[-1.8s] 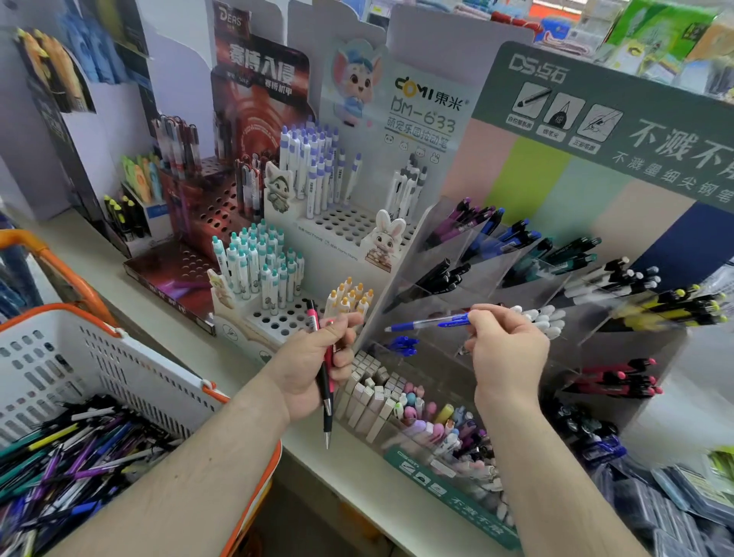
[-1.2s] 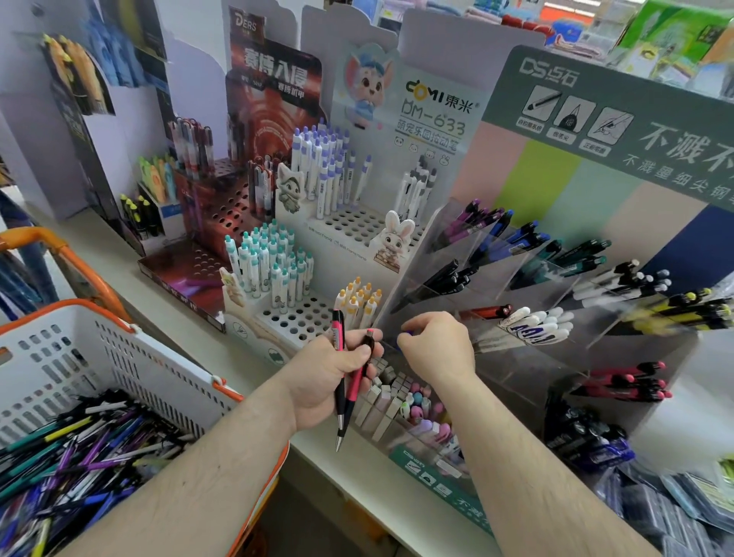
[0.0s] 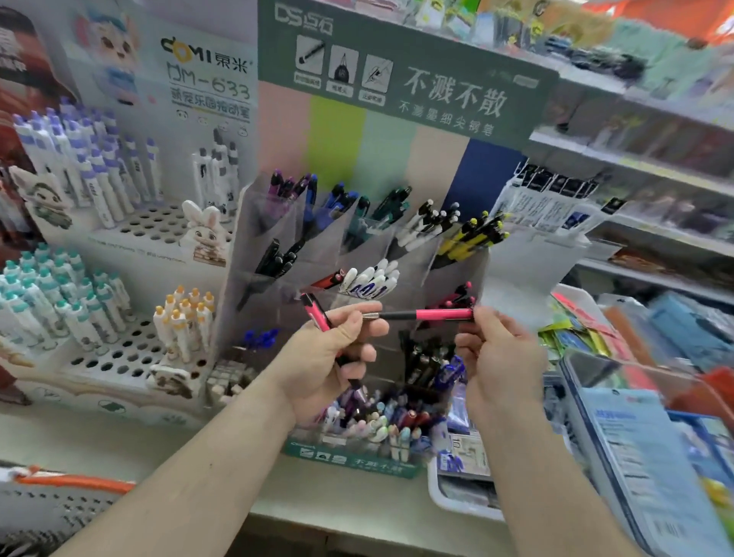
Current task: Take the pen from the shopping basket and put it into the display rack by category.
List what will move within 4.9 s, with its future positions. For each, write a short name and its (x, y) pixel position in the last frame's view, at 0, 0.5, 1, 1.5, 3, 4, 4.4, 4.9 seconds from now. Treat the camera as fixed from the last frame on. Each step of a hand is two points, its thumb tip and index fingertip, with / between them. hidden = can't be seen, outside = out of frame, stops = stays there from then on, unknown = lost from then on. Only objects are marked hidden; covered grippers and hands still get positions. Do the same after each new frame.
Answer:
pink and black pen: (420, 314) (457, 280) (470, 283) (438, 305) hidden hidden hidden hidden
pink and black pen: (325, 325) (356, 327) (355, 335) (366, 338) hidden hidden hidden hidden
left hand: (364, 317)/(383, 313) (385, 332)/(398, 339) (382, 340)/(395, 346) (393, 345)/(404, 352) (400, 319)/(419, 307) (337, 338)/(346, 334) (132, 473)/(147, 447) outside
right hand: (478, 306)/(475, 312) (488, 263)/(482, 266) (510, 260)/(507, 267) (445, 280)/(444, 279) (488, 259)/(483, 257) (302, 288)/(298, 301) (86, 434)/(87, 456) outside/(34, 513)

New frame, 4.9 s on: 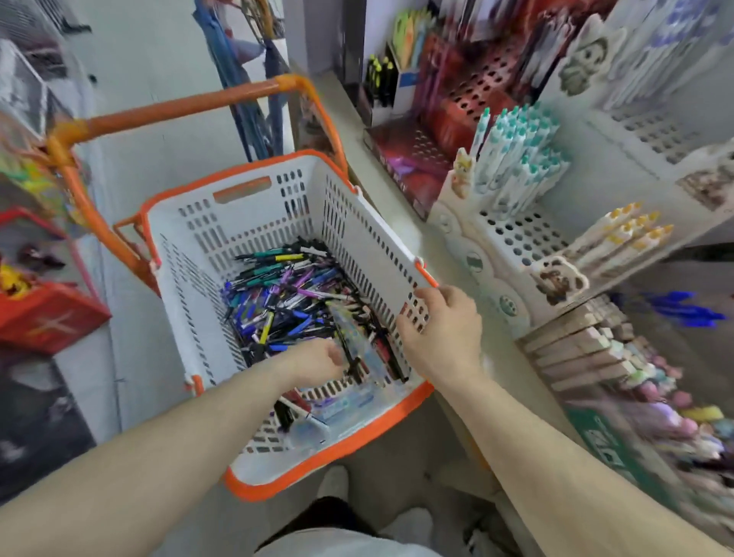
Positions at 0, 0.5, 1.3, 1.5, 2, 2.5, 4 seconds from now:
bunch of assorted pens: (356, 342) (356, 342) (346, 324) (347, 341) (346, 359) (355, 343) (331, 340)
left hand: (339, 369)/(342, 363) (337, 413)/(335, 408) (350, 345)/(343, 325) (361, 334)/(339, 288) (359, 370)/(336, 323) (340, 363)/(343, 330) (347, 366)/(333, 323)

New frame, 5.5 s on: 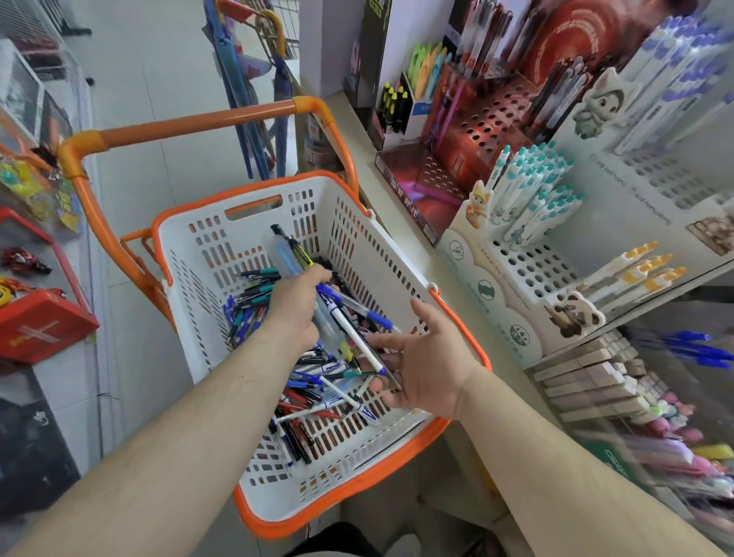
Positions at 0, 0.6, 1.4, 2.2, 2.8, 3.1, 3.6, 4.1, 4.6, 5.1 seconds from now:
bunch of assorted pens: (321, 304) (328, 292) (385, 319) (453, 328) (648, 353) (710, 373) (716, 349) (694, 342) (658, 328) (659, 329)
clear blue gel pen: (361, 310) (363, 310) (404, 260) (539, 298) outside outside outside outside outside (690, 341)
slim black pen: hidden hidden hidden (451, 310) (659, 352) (715, 359) (732, 341) (696, 320) (675, 332) (691, 342)
white pen with blue markings: (350, 331) (361, 310) (379, 277) (511, 290) (646, 302) (708, 312) (712, 296) (678, 297) (656, 293) (669, 307)
left hand: (330, 275)/(326, 282) (337, 256)/(335, 269) (410, 288)/(415, 292) (471, 281)/(470, 288) (708, 342)/(688, 334) outside/(733, 330) outside outside/(707, 284) (712, 312)/(708, 309) (725, 339)/(716, 315)
right hand: (404, 304)/(364, 346) (371, 324)/(378, 348) (414, 283)/(403, 309) (543, 325)/(519, 322) (727, 351)/(730, 347) outside outside outside outside (724, 328)/(721, 333)

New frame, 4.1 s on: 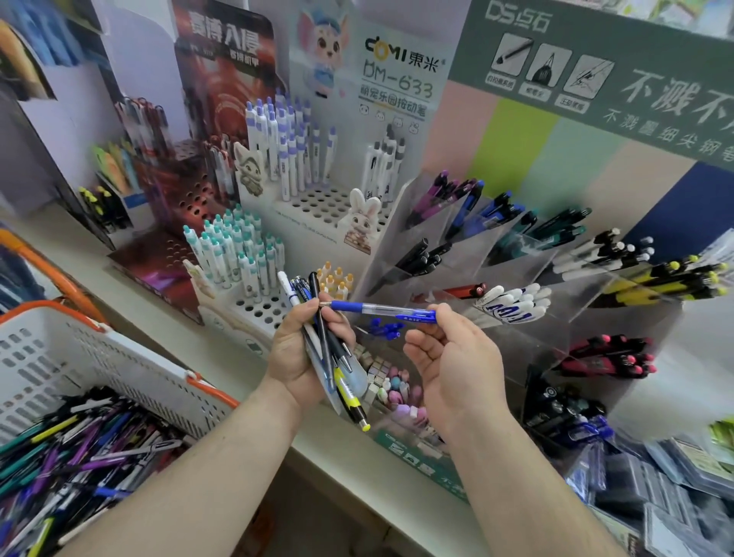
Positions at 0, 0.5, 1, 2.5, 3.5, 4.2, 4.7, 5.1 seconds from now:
bunch of assorted pens: (327, 348) (312, 345) (321, 342) (351, 300) (382, 321) (432, 280) (430, 266) (424, 273)
clear blue gel pen: (378, 310) (412, 310) (377, 326) hidden hidden hidden hidden hidden
slim black pen: (321, 331) (324, 342) (344, 341) (473, 213) hidden hidden hidden hidden
blue pen with black grip: hidden hidden (330, 313) (348, 264) (403, 304) (519, 260) (592, 165) (495, 202)
yellow pen with black grip: hidden hidden hidden hidden (398, 274) (428, 235) (417, 216) (426, 227)
white pen with blue markings: (302, 319) (299, 319) (320, 322) (336, 273) (387, 298) (425, 254) (419, 239) (422, 248)
left hand: (326, 304)/(328, 296) (336, 316)/(340, 313) (357, 329)/(355, 311) (377, 260)/(374, 260) (423, 297)/(425, 300) (459, 240)/(454, 241) (451, 215)/(440, 217) (458, 239)/(446, 231)
right hand: (438, 308)/(423, 309) (419, 299)/(422, 291) (391, 307)/(389, 312) (539, 196)/(541, 180) (409, 260)/(410, 266) (586, 252)/(574, 256) (653, 146)/(643, 152) (508, 177)/(503, 182)

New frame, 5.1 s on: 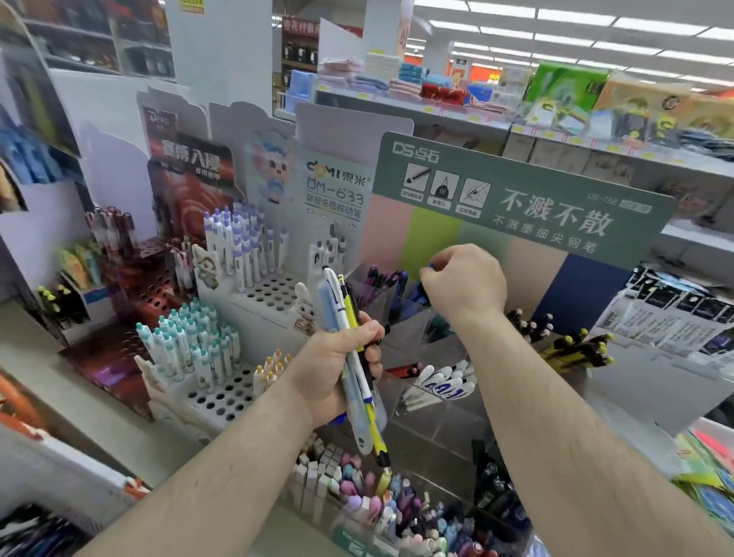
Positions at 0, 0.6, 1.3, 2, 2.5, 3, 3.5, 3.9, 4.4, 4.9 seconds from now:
bunch of assorted pens: (353, 362) (360, 378) (411, 403) (474, 404) (467, 401) (466, 408) (440, 394) (439, 388) (427, 378) (428, 383)
yellow pen with black grip: (352, 319) (375, 339) (484, 357) (665, 332) (562, 340) hidden hidden hidden hidden hidden
white pen with black grip: hidden (364, 341) (412, 356) (469, 354) (464, 349) (486, 363) (508, 363) (523, 339) (574, 297) (515, 325)
slim black pen: hidden hidden (424, 364) (484, 358) (479, 356) (463, 350) (449, 344) (437, 325) (428, 323) (444, 333)
white pen with blue markings: (350, 339) (366, 376) (416, 392) (477, 392) (471, 390) (471, 387) (452, 390) (446, 375) (433, 367) (439, 379)
left hand: (380, 329)/(371, 322) (406, 365)/(397, 357) (445, 370)/(454, 382) (508, 369)/(502, 372) (504, 377)/(496, 371) (513, 397)/(505, 384) (479, 371)/(484, 374) (469, 337)/(470, 358) (455, 337)/(458, 342) (473, 359)/(466, 360)
right hand: (427, 269)/(424, 272) (392, 272)/(391, 269) (531, 315)/(536, 313) outside (574, 310)/(570, 302) (538, 311)/(538, 310) (533, 313)/(530, 318) (582, 324)/(578, 327) (628, 273)/(620, 284) (529, 308)/(534, 311)

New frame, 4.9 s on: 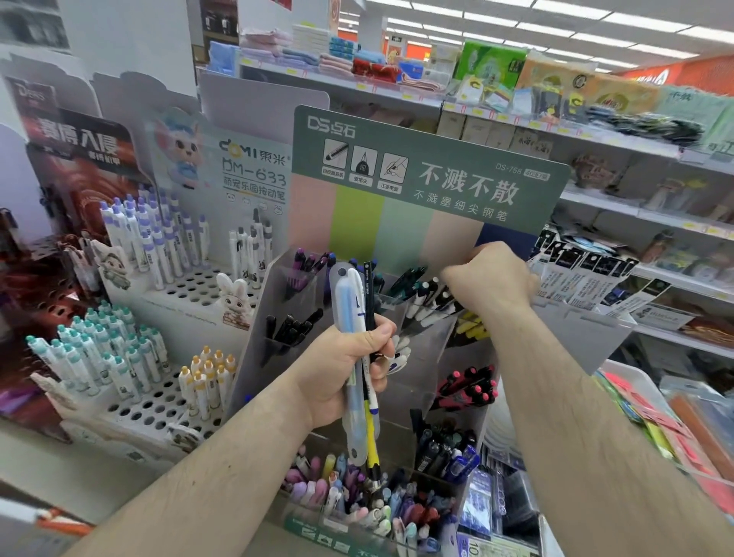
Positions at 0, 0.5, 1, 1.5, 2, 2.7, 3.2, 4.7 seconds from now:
bunch of assorted pens: (357, 362) (357, 379) (282, 372) (217, 381) (211, 391) (247, 400) (284, 392) (292, 367)
slim black pen: (369, 310) (381, 338) (347, 307) (307, 276) (288, 327) hidden hidden hidden
white pen with blue markings: (367, 356) (369, 362) (276, 346) (200, 344) (213, 363) (265, 366) (345, 337) hidden
left hand: (398, 333)/(392, 335) (401, 356)/(405, 357) (284, 307)/(315, 312) (201, 300)/(236, 299) (242, 343)/(231, 344) (300, 362)/(289, 378) (319, 338)/(320, 356) (300, 306)/(301, 315)
right hand: (453, 278)/(458, 281) (373, 273)/(381, 292) (402, 283)/(401, 282) (369, 261)/(365, 261) (297, 300)/(300, 307) (280, 300)/(264, 290) (374, 284)/(379, 281) (374, 327)/(366, 330)

